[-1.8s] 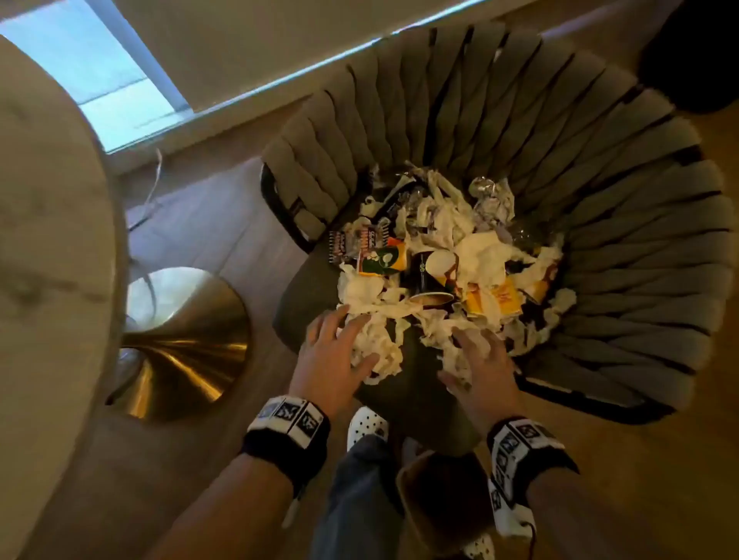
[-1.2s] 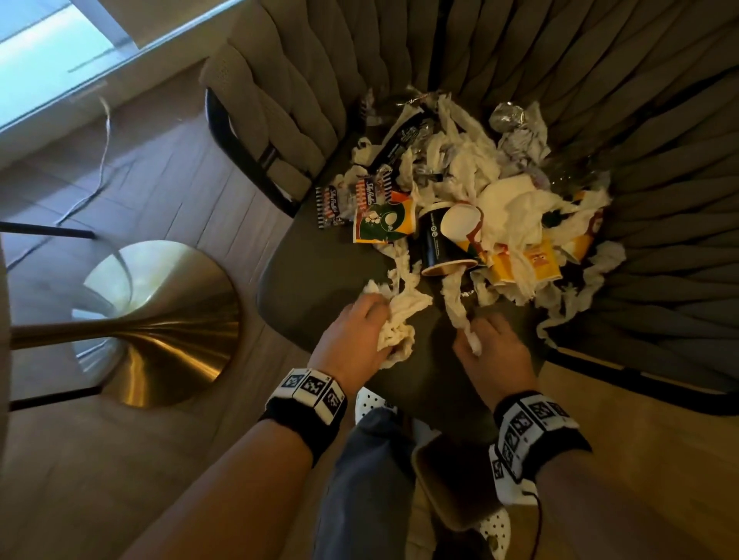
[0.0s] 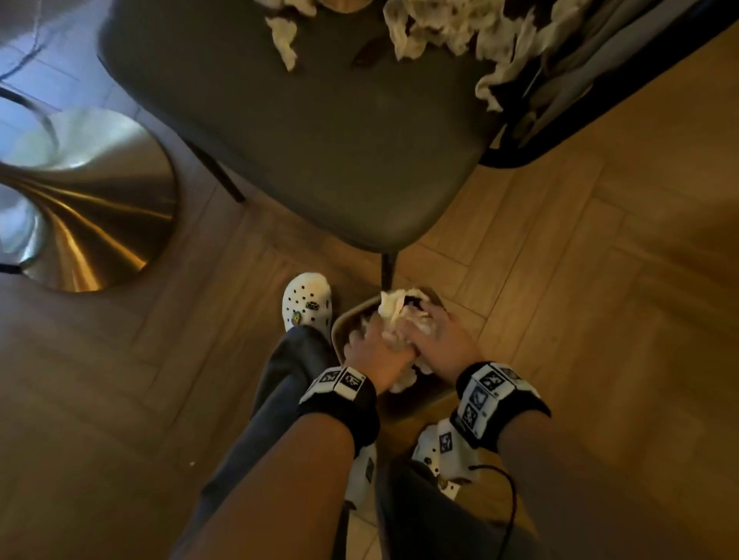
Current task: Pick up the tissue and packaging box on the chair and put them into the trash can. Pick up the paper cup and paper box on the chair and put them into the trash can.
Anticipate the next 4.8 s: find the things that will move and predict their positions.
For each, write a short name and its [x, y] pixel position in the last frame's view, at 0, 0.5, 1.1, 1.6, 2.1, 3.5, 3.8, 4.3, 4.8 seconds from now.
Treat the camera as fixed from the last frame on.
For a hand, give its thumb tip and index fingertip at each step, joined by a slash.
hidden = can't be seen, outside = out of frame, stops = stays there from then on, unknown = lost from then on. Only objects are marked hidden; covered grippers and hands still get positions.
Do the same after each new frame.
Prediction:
crumpled white tissue: [391, 312] [368, 302] [368, 302] [368, 302] [368, 302] hidden hidden hidden hidden
crumpled white tissue: [416, 329] [380, 311] [380, 311] [380, 311] [380, 311] hidden hidden hidden hidden
large white napkin: outside outside outside outside [515, 10] [383, 339] stops
striped candy wrapper: outside outside outside outside outside [360, 196] outside outside outside
yellow and red paper box: outside outside outside outside outside outside outside [426, 25] [456, 8]
left hand: [415, 349]/[381, 314] [381, 148]/[373, 182] outside outside outside [367, 223]/[375, 232] outside outside outside
right hand: [401, 318]/[420, 303] [448, 144]/[441, 170] outside outside outside [467, 42]/[457, 61] outside outside outside

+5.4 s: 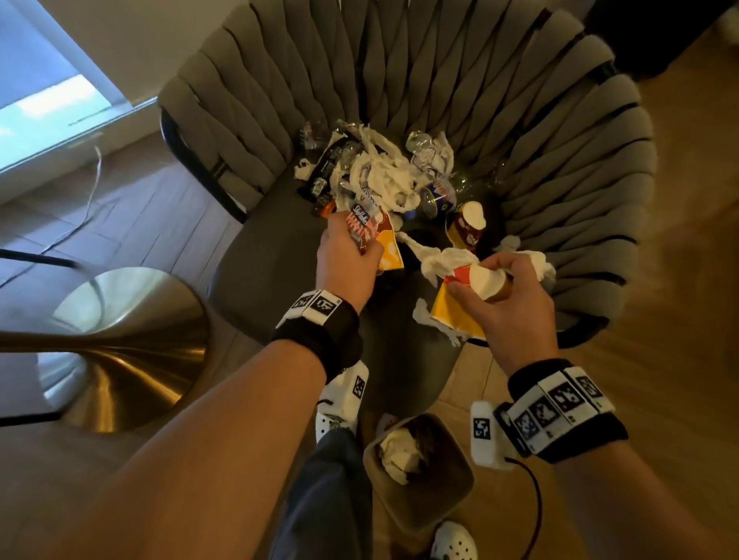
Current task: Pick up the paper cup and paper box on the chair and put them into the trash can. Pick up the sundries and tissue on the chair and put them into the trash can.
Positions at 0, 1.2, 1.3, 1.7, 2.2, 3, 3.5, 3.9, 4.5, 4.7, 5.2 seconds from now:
striped candy wrapper: [361, 225] [412, 456] [410, 452] [403, 449] [391, 444] hidden hidden hidden hidden hidden hidden
yellow and red paper box: [464, 300] [429, 492] [425, 487] [410, 465] [410, 465] [410, 465] [410, 465] hidden hidden hidden hidden
small yellow and white carton: [388, 246] [399, 438] [396, 436] hidden hidden hidden hidden hidden hidden hidden hidden
black paper cup: [365, 241] [365, 241] [365, 241] [365, 241] [365, 241] [343, 251] [394, 461] [408, 472] [393, 466] stops
dark red and yellow paper box: [466, 226] [466, 226] [466, 226] [466, 226] [466, 226] [469, 251] [473, 473] [433, 462] [422, 447] stops
small white tissue piece: [502, 253] [502, 253] [502, 253] [502, 253] [502, 253] [502, 253] [502, 253] [502, 253] [502, 253] [510, 250] [430, 245]
brown plastic spoon: hidden [390, 287] [390, 287] [390, 287] [390, 287] [390, 287] [390, 287] [390, 287] [390, 287] [390, 287] [362, 274]
left hand: [374, 240]/[351, 214] [410, 461]/[390, 441] [412, 457]/[386, 438] [406, 458]/[407, 452] [382, 279]/[316, 247] [359, 257]/[316, 249] [412, 508]/[380, 451] [427, 502]/[384, 450] [395, 353]/[393, 341] [407, 293]/[396, 261] [354, 285]/[358, 264]
right hand: [453, 282]/[484, 261] [416, 480]/[418, 454] [412, 484]/[413, 459] [438, 449]/[439, 449] [445, 332]/[447, 328] [455, 240]/[471, 252] [458, 480]/[460, 486] [426, 487]/[445, 462] [467, 300]/[484, 281] [470, 272]/[494, 247] [423, 227]/[439, 227]

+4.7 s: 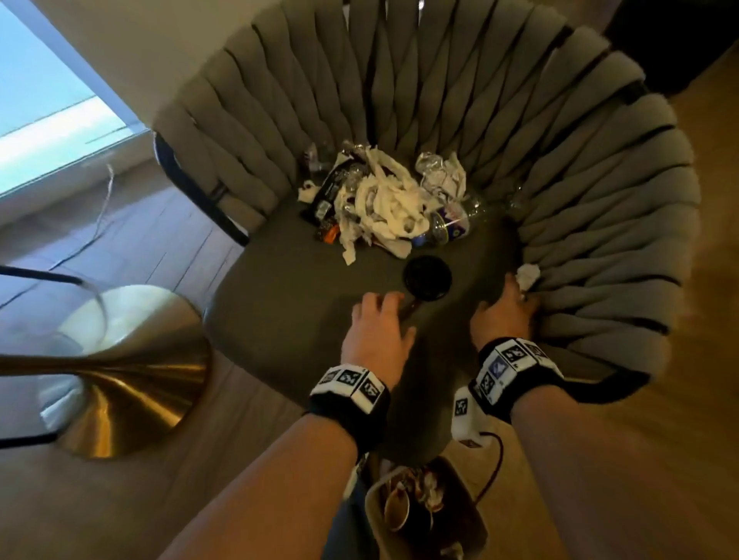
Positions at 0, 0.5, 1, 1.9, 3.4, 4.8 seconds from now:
small white tissue piece: [527, 277] [440, 270] [437, 277] [482, 345] hidden hidden
brown plastic spoon: [408, 307] [366, 301] hidden hidden hidden hidden
black cup lid: [427, 277] [424, 277] [423, 296] [453, 382] hidden hidden
black snack wrapper: [329, 193] [329, 193] [329, 193] [317, 248] [427, 510] [427, 510]
left hand: [414, 326]/[402, 291] [356, 314]/[362, 291] [345, 169]/[314, 173] [339, 241]/[333, 230] [413, 502]/[417, 516] [348, 245]/[357, 225]
right hand: [483, 303]/[509, 275] [432, 254]/[450, 253] [398, 280]/[442, 277] [438, 374]/[464, 346] [474, 496]/[475, 514] [436, 240]/[472, 216]

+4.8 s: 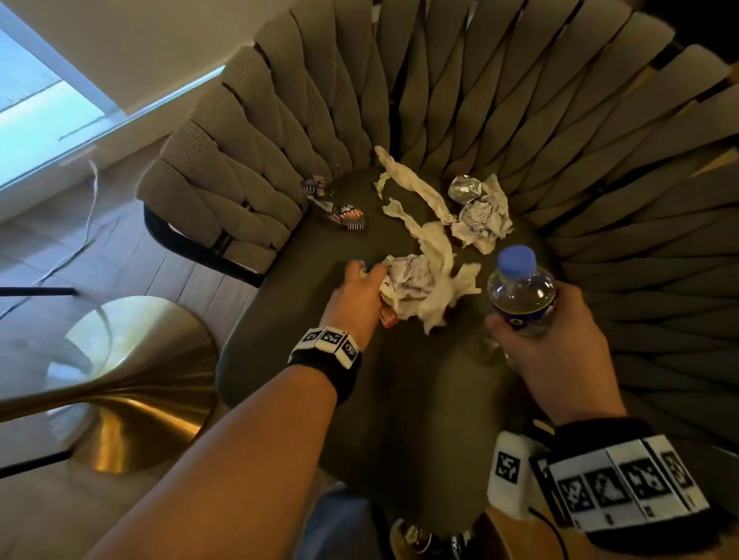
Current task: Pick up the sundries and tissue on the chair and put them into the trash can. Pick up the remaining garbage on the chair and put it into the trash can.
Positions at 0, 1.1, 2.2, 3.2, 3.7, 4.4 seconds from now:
clear plastic bottle with blue cap: [520, 298] [544, 376] outside [465, 530] stops
bunch of white tissues: [421, 277] [428, 312] [439, 550] [441, 533] [441, 533] hidden
folded white tissue wad: [453, 291] [453, 291] [453, 291] [453, 291] [407, 352] hidden
crumpled paper and foil wad: [480, 212] [480, 212] [480, 212] [480, 212] [480, 212] [475, 197]
striped candy wrapper: [338, 210] [338, 210] [338, 210] [338, 210] [338, 210] [356, 217]
left hand: [374, 296]/[383, 268] [439, 339]/[433, 296] outside outside [374, 374]/[371, 346] [375, 227]/[343, 206]
right hand: [490, 322]/[532, 288] [514, 401]/[547, 359] outside outside [416, 371]/[400, 355] [429, 220]/[444, 190]

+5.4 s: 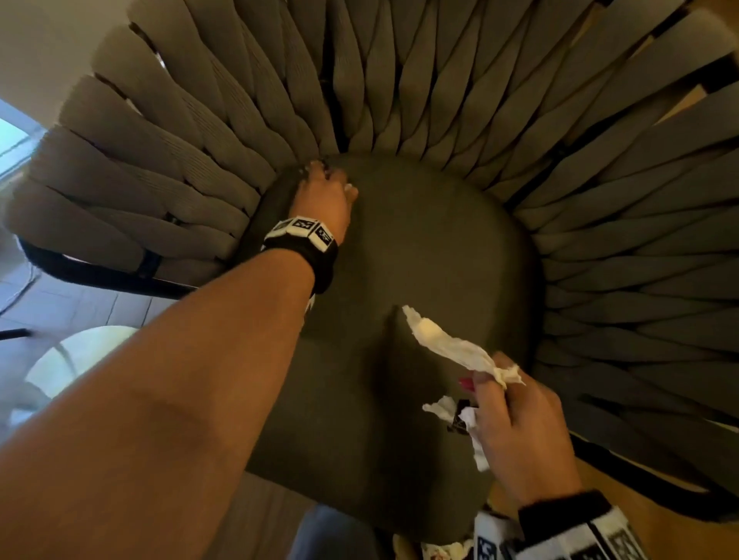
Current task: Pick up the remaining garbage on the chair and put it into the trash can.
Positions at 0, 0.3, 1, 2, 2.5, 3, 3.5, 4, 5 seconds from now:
crumpled paper and foil wad: [468, 421] [475, 418] outside outside [466, 558] stops
long white tissue strip: [456, 346] [471, 352] outside [437, 531] [439, 539] stops
left hand: [352, 193]/[338, 179] [359, 246]/[358, 255] outside outside/[451, 554] outside unknown
right hand: [476, 376]/[461, 394] [493, 376]/[476, 387] outside outside/[476, 546] outside unknown

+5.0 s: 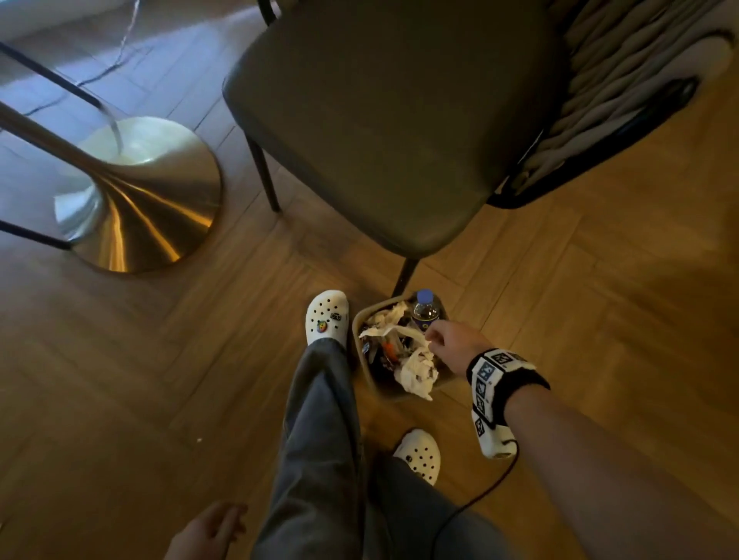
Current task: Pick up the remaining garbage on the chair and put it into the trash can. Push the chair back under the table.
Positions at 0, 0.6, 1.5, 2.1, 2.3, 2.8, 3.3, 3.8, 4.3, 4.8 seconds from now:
gray woven-back chair: [439, 98] [439, 98] [439, 98] [439, 98] [439, 98] [439, 98] [439, 98] [343, 72] [321, 90] [252, 99]

